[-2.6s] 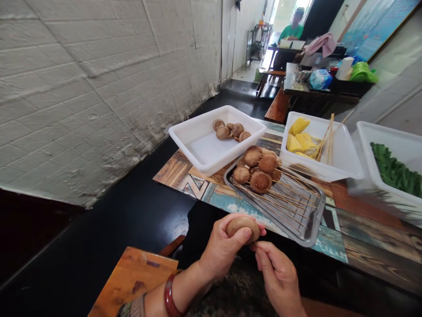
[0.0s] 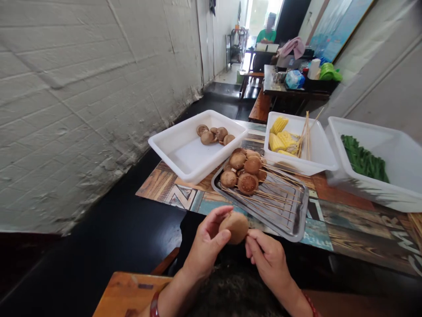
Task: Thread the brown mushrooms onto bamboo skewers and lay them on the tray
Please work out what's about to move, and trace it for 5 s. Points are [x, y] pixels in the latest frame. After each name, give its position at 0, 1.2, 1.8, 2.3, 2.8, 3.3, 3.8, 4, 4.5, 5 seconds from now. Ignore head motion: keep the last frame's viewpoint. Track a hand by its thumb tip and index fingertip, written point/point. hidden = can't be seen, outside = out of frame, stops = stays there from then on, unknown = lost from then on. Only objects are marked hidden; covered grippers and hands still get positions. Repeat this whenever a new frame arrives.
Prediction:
large light-brown mushroom: [234, 228] [245, 246] [236, 227] [230, 225] [226, 226] [226, 228] [228, 229] [229, 232] [230, 228] [238, 214]
bamboo skewer: [248, 236] [270, 252] [251, 243] [244, 241] [239, 241] [239, 243] [240, 243] [240, 246] [239, 240] [247, 227]
left hand: [229, 231]/[231, 210] [238, 261]/[237, 216] [237, 223]/[236, 215] [234, 223]/[227, 206] [225, 218]/[229, 210] [226, 221]/[231, 215] [232, 223]/[236, 222] [232, 222]/[236, 222] [231, 218]/[234, 215] [213, 201]/[217, 197]
right hand: [249, 238]/[243, 247] [265, 251]/[257, 249] [252, 245]/[243, 243] [243, 242]/[237, 246] [239, 242]/[234, 250] [238, 245]/[236, 258] [239, 243]/[237, 257] [237, 243]/[235, 256] [240, 241]/[234, 251] [251, 228]/[240, 237]

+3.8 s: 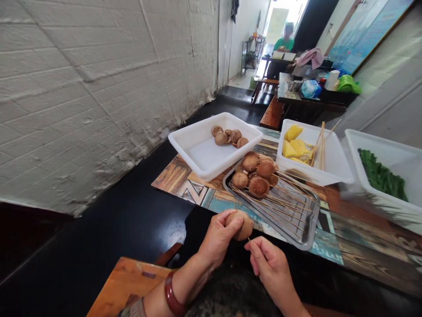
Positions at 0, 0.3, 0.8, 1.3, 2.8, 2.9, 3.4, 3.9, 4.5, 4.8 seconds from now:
large light-brown mushroom: [240, 225] [241, 228] [242, 224] [249, 213] [242, 205] [242, 205] [255, 222] [251, 227] [244, 230] [243, 230]
smaller brown mushroom: [235, 136] [235, 136] [235, 136] [235, 136] [233, 129] [235, 132] [236, 184] [233, 194] [229, 194] [230, 194]
bamboo skewer: [250, 241] [250, 244] [249, 238] [258, 227] [250, 217] [250, 218] [264, 239] [260, 246] [253, 248] [252, 249]
left hand: [246, 219]/[247, 220] [246, 219]/[247, 220] [244, 214]/[246, 213] [229, 197]/[231, 194] [240, 130]/[236, 124] [242, 134]/[234, 125] [238, 179]/[237, 175] [232, 184]/[236, 186] [229, 193]/[228, 183] [229, 191]/[227, 183]
right hand: [249, 240]/[246, 255] [248, 240]/[244, 253] [251, 239]/[242, 249] [262, 227]/[249, 236] [255, 214]/[241, 226] [256, 215]/[241, 227] [268, 237]/[257, 247] [263, 242]/[255, 253] [257, 244]/[249, 256] [257, 245]/[248, 258]

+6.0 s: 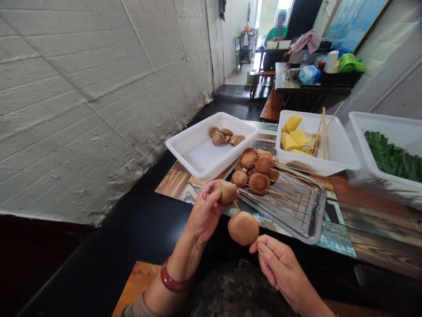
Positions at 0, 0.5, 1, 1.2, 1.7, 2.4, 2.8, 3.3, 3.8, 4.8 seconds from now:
smaller brown mushroom: [226, 193] [226, 194] [224, 192] [225, 193] [225, 194] [226, 197] [231, 201] stops
left hand: [224, 191]/[224, 182] [225, 193]/[224, 182] [223, 191]/[222, 182] [224, 191]/[223, 182] [224, 192]/[224, 183] [226, 196]/[224, 185] [230, 199]/[230, 192] [229, 197]/[230, 187] [231, 198]/[237, 188] [230, 195]/[236, 189]

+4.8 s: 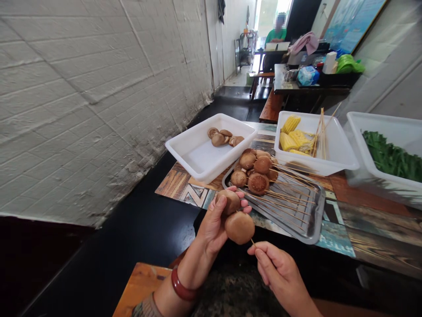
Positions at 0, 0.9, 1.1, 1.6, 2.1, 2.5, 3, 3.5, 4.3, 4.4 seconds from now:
large light-brown mushroom: [239, 227] [235, 222] [235, 222] [244, 218] [246, 224] [248, 224] [249, 226] [243, 233] stops
smaller brown mushroom: [228, 202] [223, 200] [223, 199] [232, 192] [233, 192] [234, 193] [237, 192] [230, 199] [233, 207] [234, 206]
left hand: [228, 195]/[234, 189] [231, 195]/[232, 190] [230, 193]/[231, 189] [247, 207]/[253, 206] [249, 210]/[254, 210] [252, 212]/[257, 213] [230, 197]/[240, 196] [231, 193]/[232, 187] [238, 206]/[237, 194] [233, 200]/[236, 191]
right hand: [255, 249]/[248, 258] [250, 241]/[243, 255] [250, 241]/[243, 254] [255, 240]/[246, 251] [252, 239]/[246, 250] [257, 241]/[250, 253] [259, 239]/[253, 254] [254, 246]/[249, 260] stops

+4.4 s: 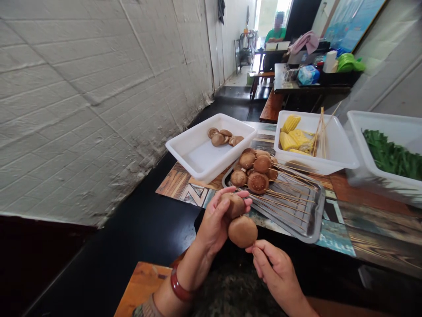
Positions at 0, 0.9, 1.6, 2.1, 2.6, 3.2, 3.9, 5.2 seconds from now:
large light-brown mushroom: [243, 232] [247, 221] [229, 211] [228, 208] [227, 209] [228, 209] [228, 208] [232, 210]
smaller brown mushroom: [233, 205] [235, 196] [221, 191] stops
bamboo skewer: [251, 248] [255, 238] [244, 238] [243, 233] [241, 234] [241, 235] [242, 234] [247, 238]
bamboo skewer: hidden hidden hidden hidden [268, 204] [286, 203] [278, 199] [302, 220]
left hand: [232, 199]/[235, 190] [241, 207]/[245, 201] [222, 193]/[228, 192] stops
right hand: [254, 248]/[247, 258] [254, 234]/[247, 244] [256, 235]/[247, 234] [273, 204]/[266, 203] [268, 200]/[267, 204] [283, 200]/[278, 199] [276, 193]/[278, 194] [292, 219]/[285, 216]

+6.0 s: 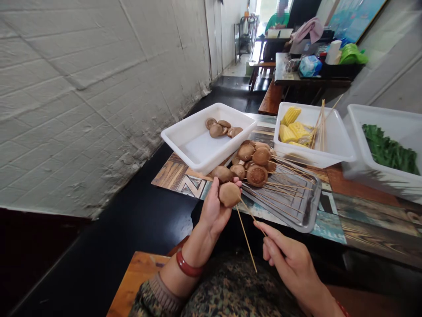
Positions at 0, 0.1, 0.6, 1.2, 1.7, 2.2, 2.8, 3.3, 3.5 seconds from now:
large light-brown mushroom: [229, 195] [231, 193] [233, 191] [232, 191] [234, 192] [235, 193] [238, 196] stops
bamboo skewer: [243, 229] [246, 227] [248, 223] stops
bamboo skewer: [265, 235] [264, 235] [263, 239] [262, 241] [262, 241] [261, 240] [258, 235] [256, 232] [255, 232]
left hand: [218, 177]/[233, 177] [217, 177]/[233, 175] [215, 175]/[235, 172] [216, 176]/[235, 174] [216, 177]/[235, 174] [231, 181]/[234, 179] [237, 183]/[238, 182] [240, 186]/[239, 182] [242, 187]/[237, 183]
right hand: [268, 242]/[255, 224] [269, 244]/[256, 230] [265, 247]/[251, 229] [266, 247]/[253, 229] [265, 246]/[252, 228] [264, 245]/[251, 229] [260, 238]/[252, 237] [256, 232]/[249, 236] [254, 232]/[248, 236]

